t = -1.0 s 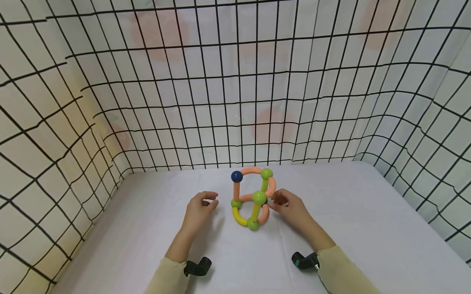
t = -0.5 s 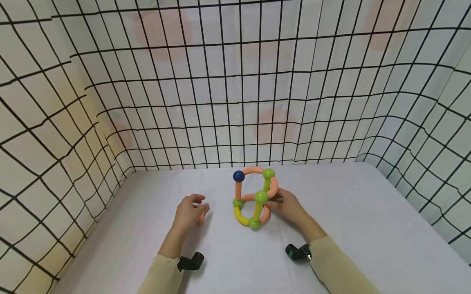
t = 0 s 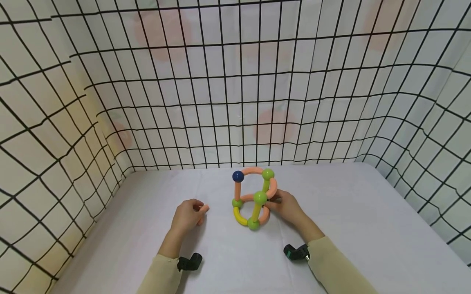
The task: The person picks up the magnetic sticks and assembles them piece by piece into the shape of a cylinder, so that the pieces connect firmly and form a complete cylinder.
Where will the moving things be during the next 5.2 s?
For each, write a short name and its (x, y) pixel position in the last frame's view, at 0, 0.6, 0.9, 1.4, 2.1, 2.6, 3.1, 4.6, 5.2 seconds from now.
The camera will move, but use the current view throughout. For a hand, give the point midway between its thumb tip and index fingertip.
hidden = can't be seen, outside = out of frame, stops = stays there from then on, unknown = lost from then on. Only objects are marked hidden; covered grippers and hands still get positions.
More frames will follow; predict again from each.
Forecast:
curved pink magnetic stick: (202, 212) (204, 211) (205, 210) (217, 206) (226, 199) (237, 197) (240, 195) stops
left hand: (209, 206) (211, 207) (213, 204) (221, 198) (229, 189) (239, 184) stops
right hand: (267, 199) (269, 200) (270, 202) (271, 205) (272, 206) (271, 206) (271, 206) (261, 202) (255, 202)

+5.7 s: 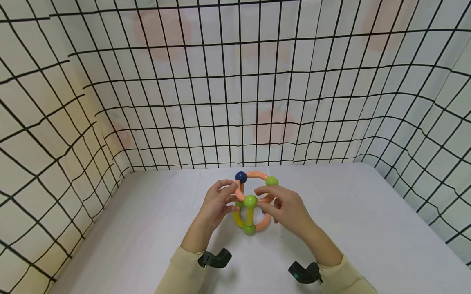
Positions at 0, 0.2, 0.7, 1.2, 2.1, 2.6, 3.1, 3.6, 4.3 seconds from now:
curved pink magnetic stick: (238, 193) (238, 193) (238, 193) (237, 193) (240, 195) (249, 199) (252, 200) (252, 201) (256, 196)
left hand: (240, 183) (238, 182) (233, 186) (240, 195) (243, 201) (243, 209) (244, 212) (243, 213) (245, 215)
right hand: (259, 199) (267, 191) (288, 180) (277, 202) (273, 205) (271, 199) (277, 206) (269, 221) (274, 214)

